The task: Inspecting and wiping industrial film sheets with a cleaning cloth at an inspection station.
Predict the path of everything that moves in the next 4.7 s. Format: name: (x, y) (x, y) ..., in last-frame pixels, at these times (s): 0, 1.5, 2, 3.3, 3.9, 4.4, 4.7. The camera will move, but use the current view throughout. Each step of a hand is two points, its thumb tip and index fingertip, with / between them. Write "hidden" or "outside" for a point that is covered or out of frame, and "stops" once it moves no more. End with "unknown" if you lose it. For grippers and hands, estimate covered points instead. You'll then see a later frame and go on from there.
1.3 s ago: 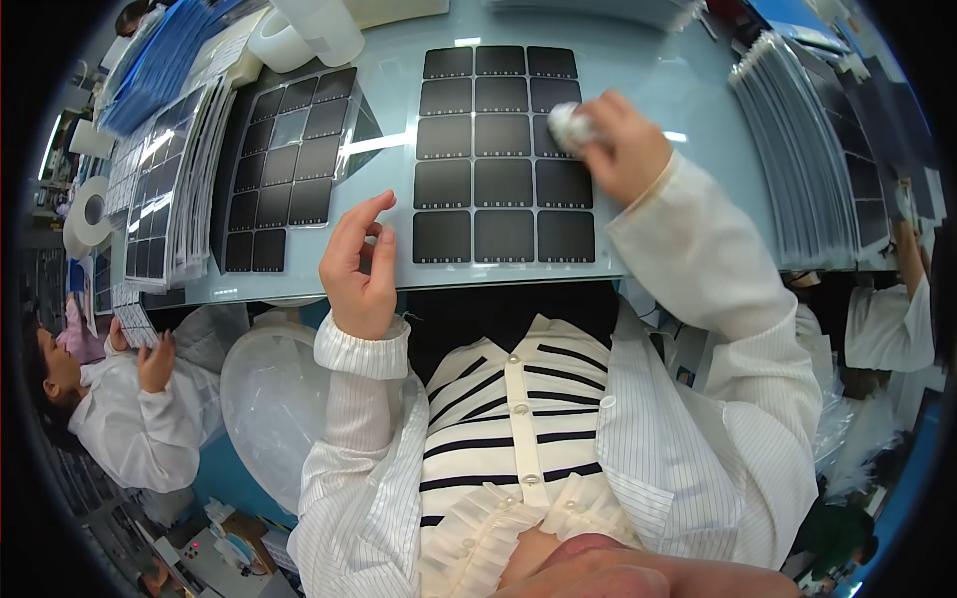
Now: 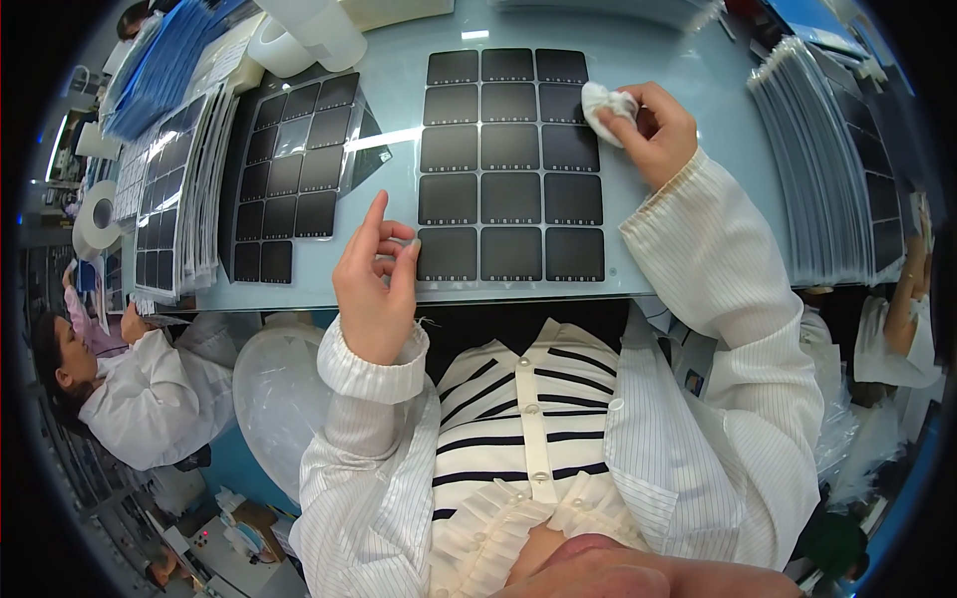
white cleaning cloth: (606, 111) (537, 103) (477, 251) (457, 101) (434, 82) (415, 107) (458, 167)
left hand: (413, 248)/(388, 196) (384, 299)/(399, 250) (387, 301)/(401, 258) (384, 308)/(407, 263) (386, 307)/(409, 262) (387, 303)/(399, 252) (388, 303)/(399, 252)
right hand: (605, 116)/(615, 100) (557, 136)/(546, 110) (518, 224)/(506, 207) (480, 118)/(473, 98) (448, 110)/(437, 86) (435, 126)/(428, 101) (489, 160)/(483, 139)

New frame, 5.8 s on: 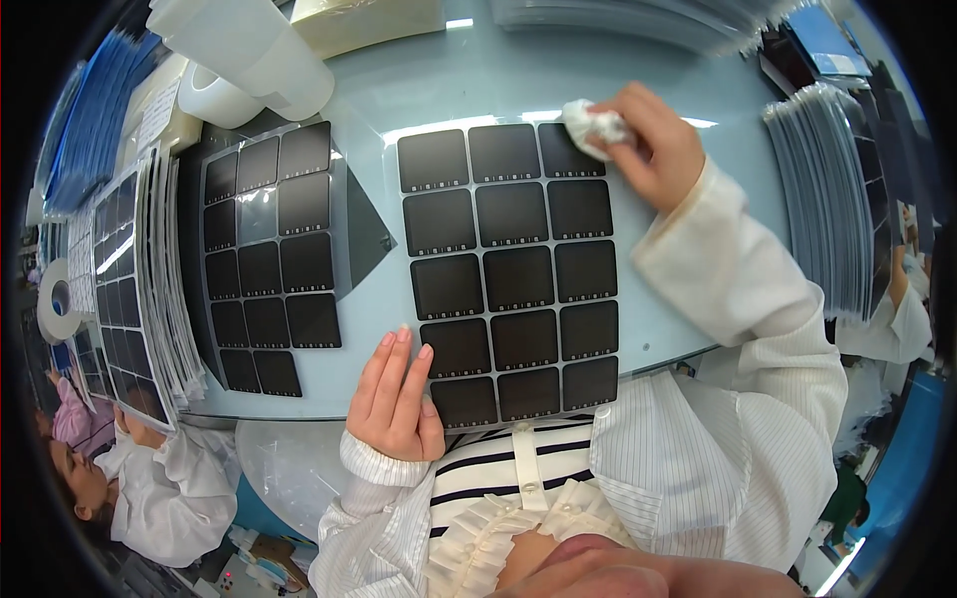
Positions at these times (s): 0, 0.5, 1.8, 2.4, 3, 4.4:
white cleaning cloth: (592, 127) (393, 152) (566, 197) (677, 222) (744, 231) (744, 231)
film sheet with black panels: (517, 275) (517, 275) (517, 275) (517, 275) (517, 275) (784, 322)
left hand: (417, 402)/(417, 348) (416, 403)/(420, 348) (415, 390)/(414, 334) (411, 386)/(416, 339) (414, 386)/(430, 353) (480, 372)/(497, 346)
right hand: (607, 157)/(592, 128) (420, 153)/(408, 136) (588, 202)/(569, 183) (679, 228)/(677, 207) (576, 433)/(561, 404) (832, 343)/(841, 325)

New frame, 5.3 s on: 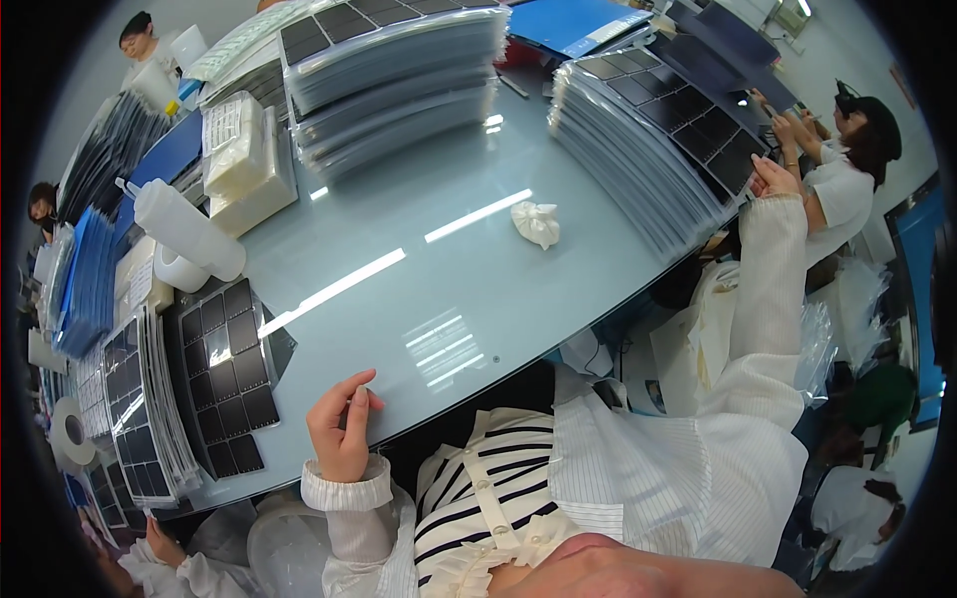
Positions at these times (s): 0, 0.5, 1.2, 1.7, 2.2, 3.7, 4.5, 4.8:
film sheet with black panels: (386, 15) (386, 15) (351, 18) (357, 36) (361, 444) (477, 423) (463, 432) (452, 436)
single black film panel: hidden hidden hidden hidden hidden (523, 337) (515, 346) (507, 350)
single black film panel: hidden hidden hidden hidden hidden (480, 427) (467, 436) (452, 440)
left hand: (360, 391)/(370, 374) (363, 391)/(372, 373) (369, 390)/(378, 375) (370, 388)/(380, 373) (280, 419)/(327, 376) (417, 479)/(325, 415) (407, 486)/(316, 422) (387, 484)/(299, 425)
right hand: (752, 152)/(755, 157) (756, 146)/(756, 153) (398, 27)/outside (429, 11)/(421, 6) (438, 371)/(415, 378) (565, 342)/(564, 341) (562, 356)/(558, 355) (551, 367)/(553, 364)

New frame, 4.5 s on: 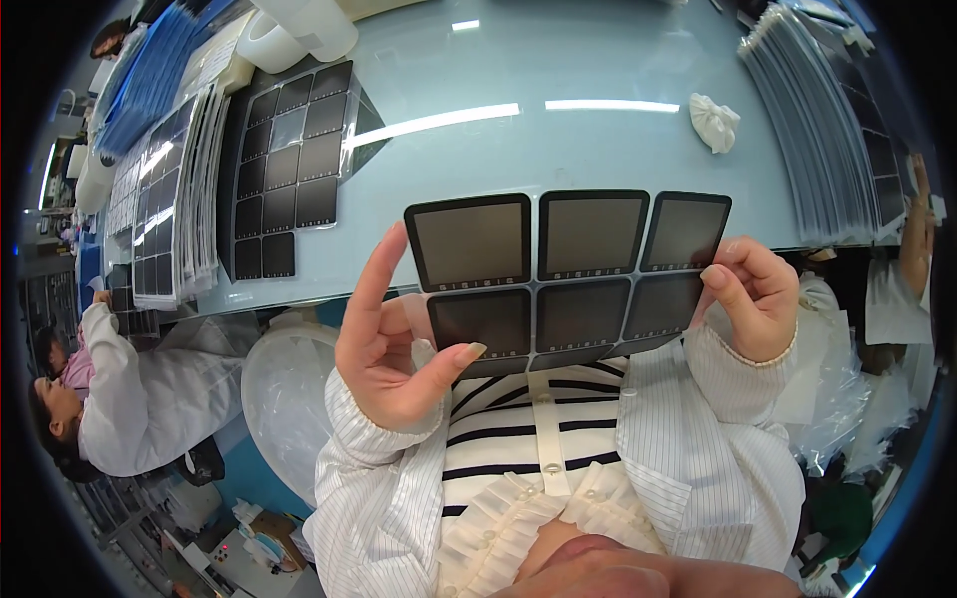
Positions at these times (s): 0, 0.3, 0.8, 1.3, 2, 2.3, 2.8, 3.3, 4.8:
film sheet with black panels: (577, 305) (564, 304) (533, 304) (512, 310) (495, 310) (497, 313) (494, 285) (445, 266) (549, 288)
single black film panel: (686, 230) (680, 229) (655, 231) (641, 223) (612, 263) (621, 270) (602, 209) (563, 317) (339, 289)
single black film panel: (580, 312) (564, 310) (535, 313) (517, 318) (497, 313) (499, 317) (495, 284) hidden (555, 271)
left hand: (474, 348)/(390, 227) (450, 337)/(364, 226) (420, 331)/(336, 234) (398, 331)/(308, 242) (391, 305)/(319, 238) (390, 312)/(315, 240) (395, 291)/(330, 222) (586, 374)/(570, 250) (392, 272)/(357, 202)
right hand: (711, 270)/(704, 266) (705, 276)/(700, 273) (684, 282)/(678, 276) (696, 283)/(673, 274) (648, 289)/(644, 296) (654, 299)/(651, 300) (612, 297)/(598, 252) (552, 353)/(537, 315) (685, 248)/(655, 241)

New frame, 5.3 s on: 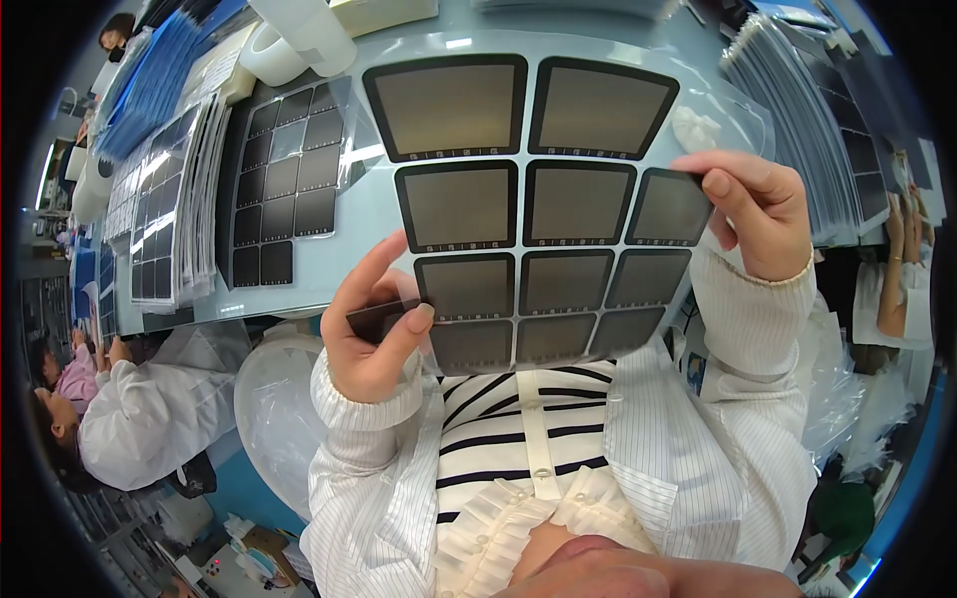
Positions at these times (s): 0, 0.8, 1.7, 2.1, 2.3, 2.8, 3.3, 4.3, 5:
film sheet with black panels: (562, 278) (539, 334) (483, 326) (520, 337) (543, 323) (531, 326) (535, 330) (592, 315) (488, 287)
single black film panel: (378, 320) (358, 343) (322, 355) (355, 372) (376, 365) hidden hidden (456, 208) (362, 257)
single black film panel: (577, 202) (565, 270) (482, 258) (520, 279) (544, 257) (532, 263) (542, 263) (637, 265) (460, 242)
left hand: (421, 315)/(392, 231) (398, 353)/(382, 255) (360, 362)/(318, 270) (398, 383)/(370, 282) (414, 373)/(378, 270) (447, 319)/(432, 266) (455, 275)/(437, 233) (535, 230)/(534, 180) (437, 272)/(402, 210)
right hand: (716, 176)/(686, 169) (697, 256)/(671, 246) (631, 224)/(604, 212) (667, 240)/(636, 221) (653, 275)/(599, 227) (578, 301)/(564, 249) (587, 275)/(555, 230) (670, 296)/(661, 258) (533, 229)/(509, 229)

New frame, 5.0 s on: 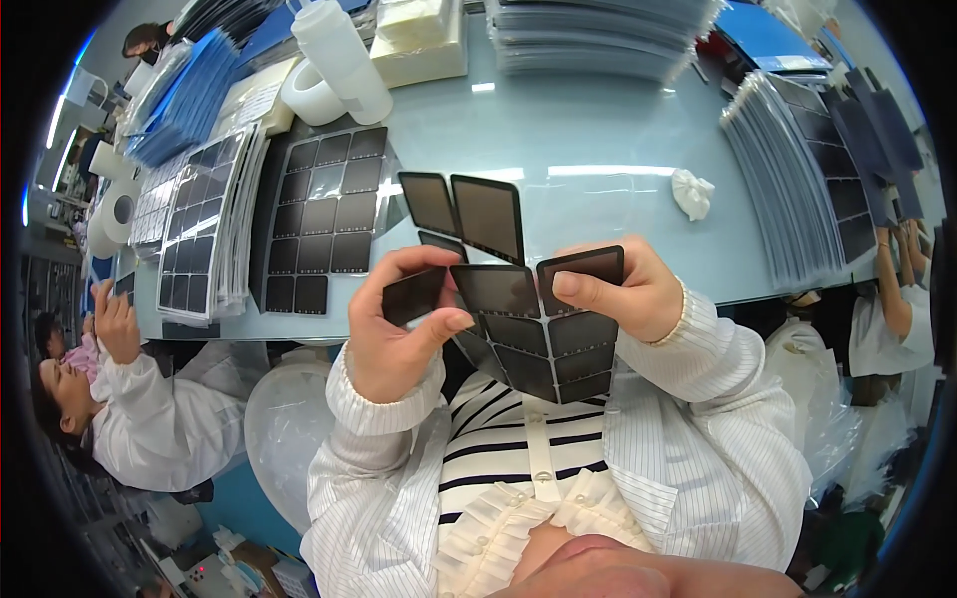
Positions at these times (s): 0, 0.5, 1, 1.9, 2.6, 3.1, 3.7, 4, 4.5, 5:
film sheet with black panels: (517, 326) (507, 299) (522, 269) (502, 269) (524, 243) (538, 252) (557, 267) (583, 269) (597, 250) (583, 245)
single black film panel: (411, 296) (401, 299) (351, 211) (356, 268) (405, 313) (376, 346) (389, 365) (409, 362) (404, 341) (387, 338)
single black film panel: (495, 289) (490, 273) (376, 239) (360, 265) (408, 313) (387, 341) (396, 361) (417, 357) (413, 336) (398, 331)
left hand: (475, 312)/(446, 258) (455, 289)/(451, 261) (340, 216)/(365, 166) (389, 245)/(381, 214) (442, 304)/(435, 274) (427, 336)/(383, 270) (438, 356)/(391, 275) (463, 359)/(422, 268) (458, 339)/(432, 248) (443, 332)/(416, 242)
right hand: (556, 281)/(536, 279) (528, 210)/(503, 219) (559, 208)/(534, 207) (596, 169)/(564, 180) (640, 161)/(617, 163) (685, 159)/(653, 148) (716, 166)/(684, 152) (736, 173)/(708, 156) (758, 162)/(732, 139) (754, 155)/(726, 124)

